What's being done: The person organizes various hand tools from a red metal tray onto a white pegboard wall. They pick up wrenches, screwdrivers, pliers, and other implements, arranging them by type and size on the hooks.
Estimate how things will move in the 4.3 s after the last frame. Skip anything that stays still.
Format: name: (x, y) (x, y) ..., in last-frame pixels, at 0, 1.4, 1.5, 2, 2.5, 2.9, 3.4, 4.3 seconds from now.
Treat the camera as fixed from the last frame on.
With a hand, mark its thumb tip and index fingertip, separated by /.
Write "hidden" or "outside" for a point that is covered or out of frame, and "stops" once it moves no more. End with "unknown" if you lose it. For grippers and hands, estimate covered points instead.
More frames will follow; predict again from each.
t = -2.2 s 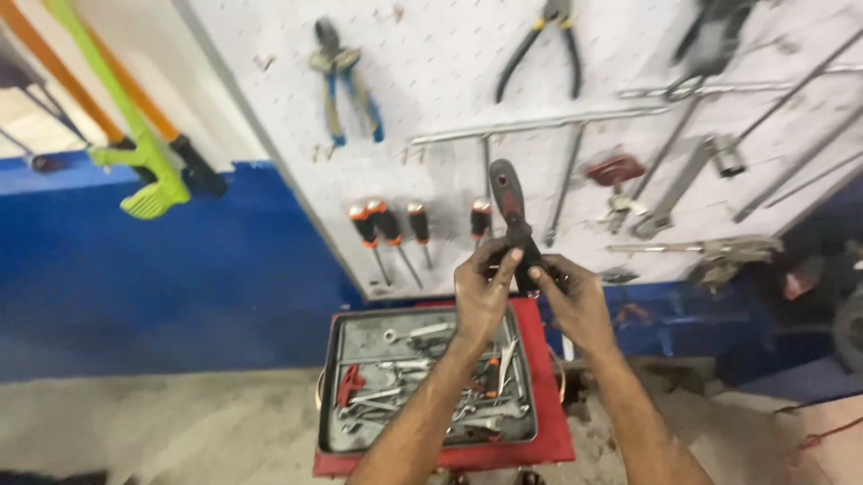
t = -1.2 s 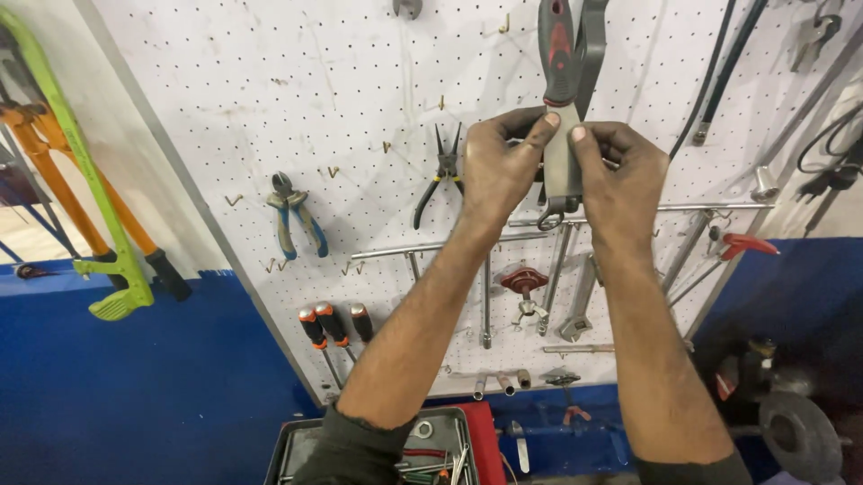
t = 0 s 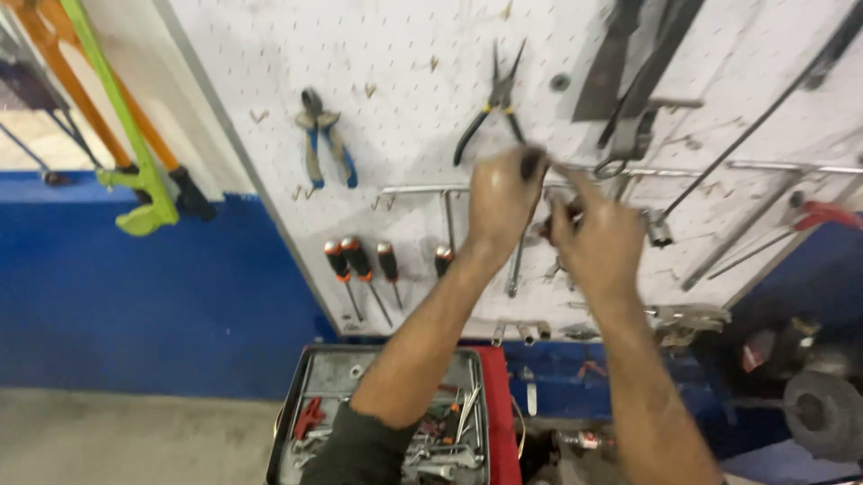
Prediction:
medium silver ring spanner: hidden hidden hidden (361, 388) (367, 373) (282, 419) (280, 434) (393, 346)
long silver ring spanner: hidden hidden hidden hidden hidden hidden (329, 426) (412, 362)
left hand: (545, 160)/(540, 158) (361, 453)/(363, 444) (354, 450)/(355, 443) (345, 437)/(342, 430) (369, 398)/(370, 395) (288, 430)/(311, 443) (291, 437)/(301, 444) (395, 367)/(414, 364)
right hand: (551, 194)/(559, 168) (393, 409)/(395, 401) (382, 413)/(382, 402) (363, 399)/(364, 390) (381, 376)/(385, 369) (383, 451)/(384, 453) (361, 446)/(366, 432) (425, 394)/(421, 390)

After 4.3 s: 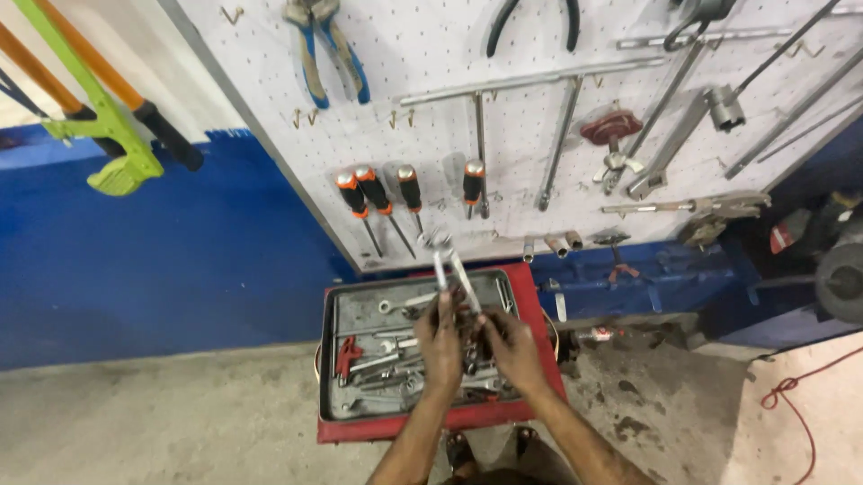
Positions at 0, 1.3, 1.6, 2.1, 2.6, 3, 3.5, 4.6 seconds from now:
medium silver ring spanner: (441, 276) outside outside outside outside outside outside hidden
long silver ring spanner: (468, 290) outside hidden hidden hidden hidden hidden hidden
left hand: (448, 297)/(464, 292) outside outside outside outside outside outside (519, 310)/(511, 313)
right hand: (480, 319)/(473, 316) outside outside outside outside outside outside (553, 292)/(555, 292)

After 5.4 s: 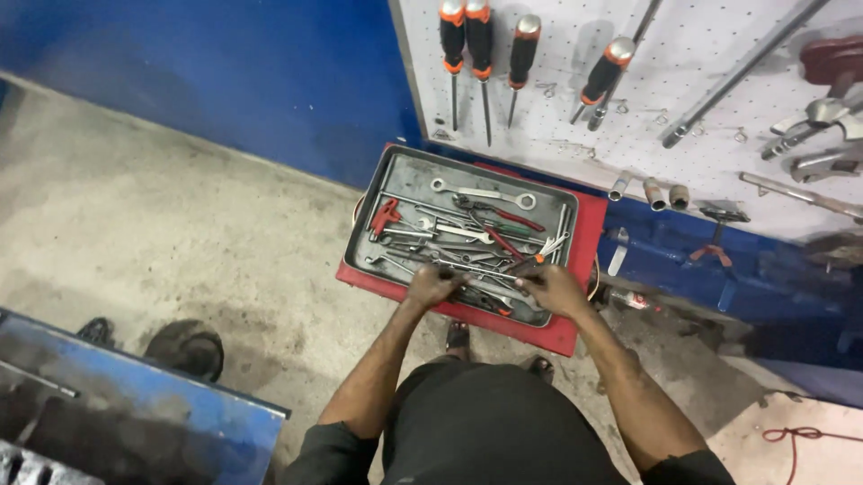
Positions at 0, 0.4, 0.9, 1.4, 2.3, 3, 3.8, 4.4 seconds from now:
silver offset ring spanner: (483, 272) (533, 228) (832, 316) outside hidden hidden hidden hidden
left hand: (464, 279)/(459, 277) (542, 229)/(536, 226) outside outside outside outside (783, 257)/(780, 254) (463, 268)/(456, 259)
right hand: (519, 287)/(519, 287) (564, 268)/(558, 268) (862, 292)/(821, 269) unknown

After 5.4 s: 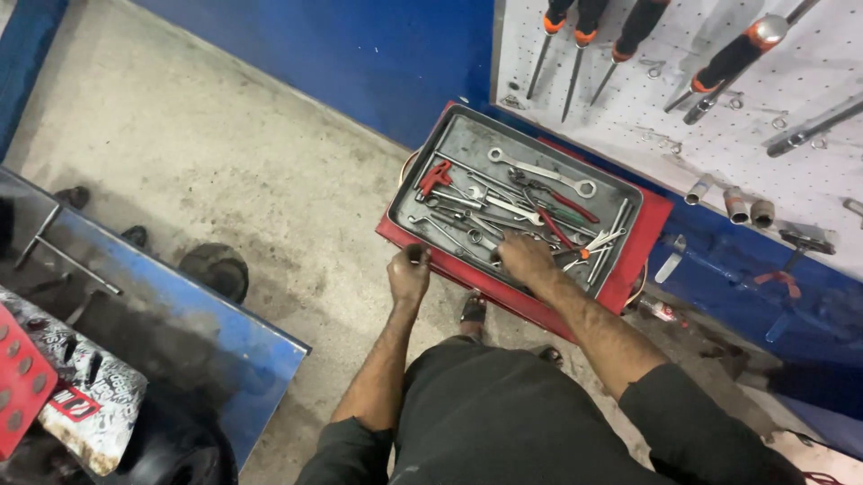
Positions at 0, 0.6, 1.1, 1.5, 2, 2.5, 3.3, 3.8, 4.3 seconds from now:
slim silver ring spanner: hidden hidden hidden hidden (531, 199) (663, 234) outside hidden hidden
left hand: (427, 249)/(425, 248) (464, 243)/(460, 237) (465, 224)/(453, 223) (467, 221)/(458, 219) (551, 197)/(557, 177) (516, 212)/(511, 212) (581, 224)/(585, 222) outside outside
right hand: (502, 264)/(504, 261) (509, 265)/(510, 255) (511, 253)/(513, 244) (519, 259)/(523, 245) (507, 220)/(521, 201) (657, 240)/(646, 245) outside unknown

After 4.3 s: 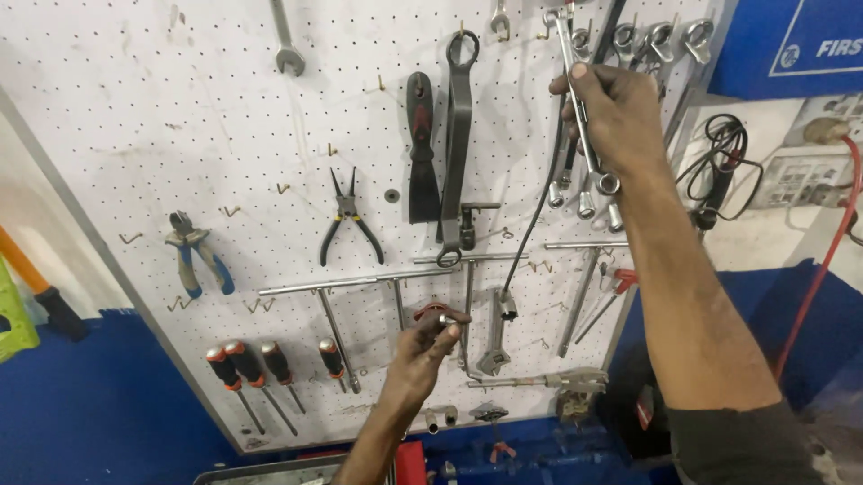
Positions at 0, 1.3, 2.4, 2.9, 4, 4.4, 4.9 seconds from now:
slim silver ring spanner: (578, 101) (496, 158) stops
small silver ring spanner: (456, 345) (533, 96) (471, 147) stops
wide flat double-ring wrench: (296, 483) (296, 483) (296, 483) (296, 483) (296, 483) (296, 483) (314, 476)
left hand: (457, 323)/(469, 323) (520, 33)/(526, 51) (408, 334)/(411, 335) (347, 441)/(352, 453) outside outside outside
right hand: (576, 75)/(557, 92) (531, 87)/(523, 99) (490, 128)/(518, 93) (401, 350)/(401, 339) outside outside outside/(301, 483)

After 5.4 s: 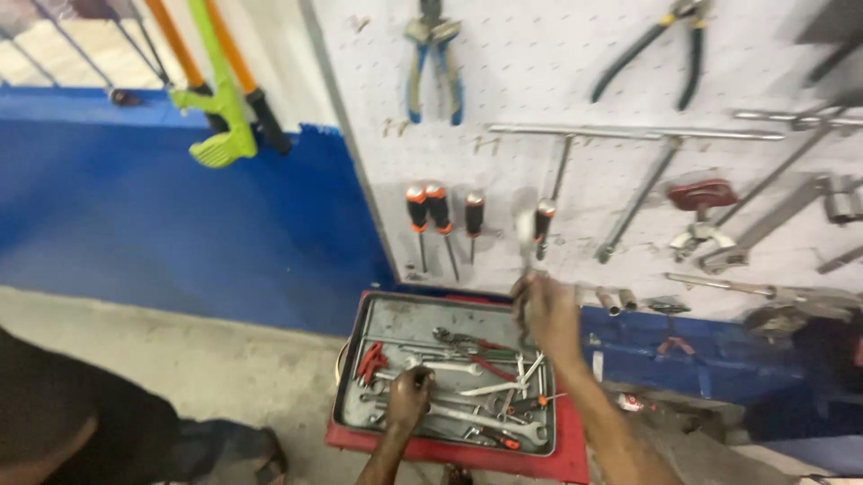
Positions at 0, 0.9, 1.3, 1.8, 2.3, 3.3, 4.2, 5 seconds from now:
wide flat double-ring wrench: (526, 263) outside (757, 70) stops
red T-handle hex key: (375, 361) (375, 361) (375, 361) (375, 361) (375, 361) (375, 361) (464, 317) outside
red T-handle hex key: (365, 366) (365, 366) (365, 366) (365, 366) (365, 366) (365, 360) (426, 329) (682, 344)
left hand: (431, 374)/(433, 375) (493, 381)/(491, 379) (483, 396)/(482, 395) (438, 387)/(432, 384) (408, 399)/(405, 394) (375, 381)/(364, 356) (428, 340)/(433, 316) (729, 367)/(731, 349)
right hand: (533, 275)/(521, 298) outside (757, 105)/(736, 114) (531, 346)/(533, 342) (484, 365)/(486, 352) (461, 385)/(466, 387) (469, 339)/(468, 329) outside

